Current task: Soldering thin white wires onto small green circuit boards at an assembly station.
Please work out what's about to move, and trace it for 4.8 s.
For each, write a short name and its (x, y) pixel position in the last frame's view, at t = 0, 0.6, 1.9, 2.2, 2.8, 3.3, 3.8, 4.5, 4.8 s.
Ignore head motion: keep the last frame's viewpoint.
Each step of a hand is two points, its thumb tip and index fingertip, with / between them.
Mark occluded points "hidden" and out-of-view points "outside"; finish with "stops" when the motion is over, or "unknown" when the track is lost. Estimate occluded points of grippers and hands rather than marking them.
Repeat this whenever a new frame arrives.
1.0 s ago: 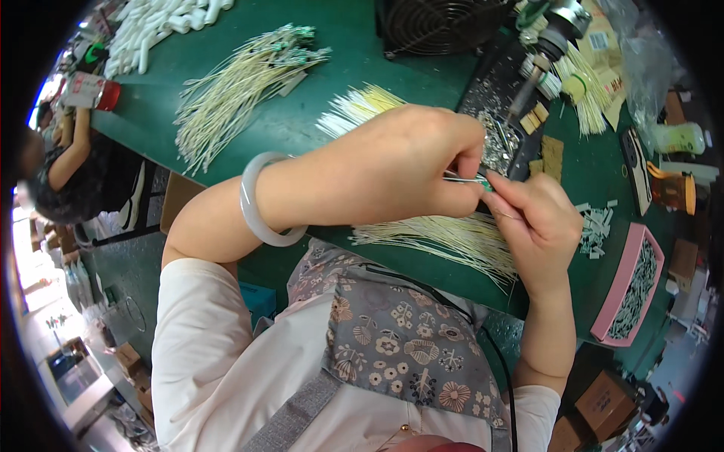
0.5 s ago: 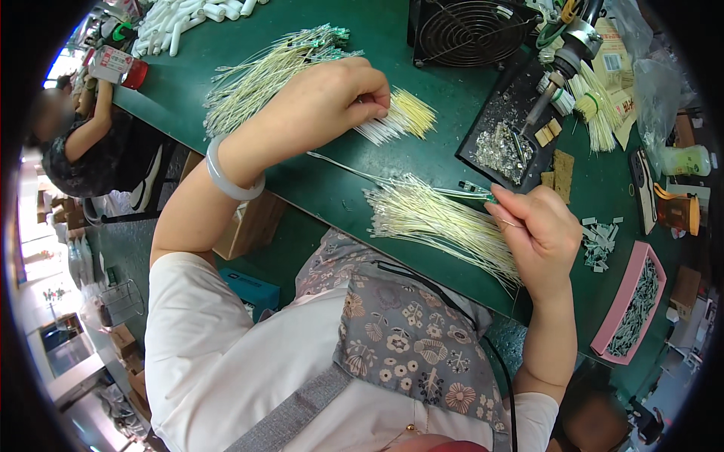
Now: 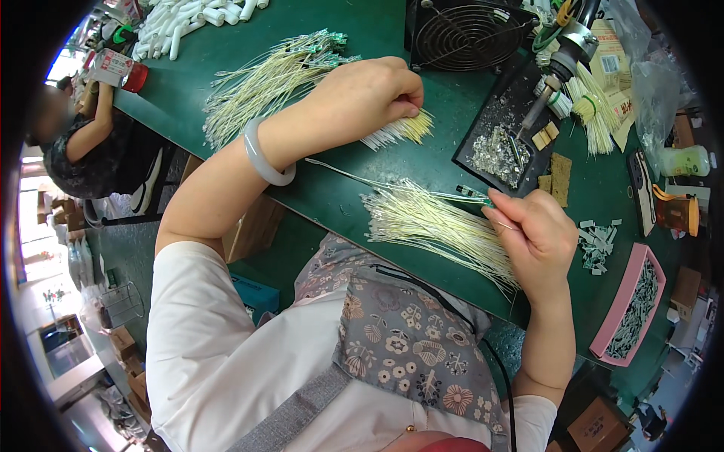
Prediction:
small green circuit board with long white wires: (484, 201) (490, 197) (491, 196) (491, 194) (504, 179) (498, 176) (483, 173) (495, 160) (501, 148)
short thin white wire: hidden hidden (406, 111) (463, 190) hidden hidden hidden (486, 156) (464, 124)
thin silver solder wire: (506, 227) (509, 219) (509, 219) (510, 219) (498, 298) (500, 297) (515, 297) (521, 265) (523, 252)
left hand: (411, 109)/(408, 99) (411, 98)/(409, 89) (418, 119)/(418, 108) (445, 192)/(445, 182) (481, 191)/(482, 183) (472, 183)/(469, 187) (462, 169)/(454, 176) (485, 155)/(472, 162) (483, 145)/(482, 137)
right hand: (487, 213)/(493, 197) (489, 209)/(497, 191) (492, 208)/(498, 191) (492, 204)/(497, 187) (460, 225)/(454, 210) (477, 219)/(472, 216) (492, 214)/(501, 182) (503, 168)/(501, 154) (506, 159)/(502, 144)

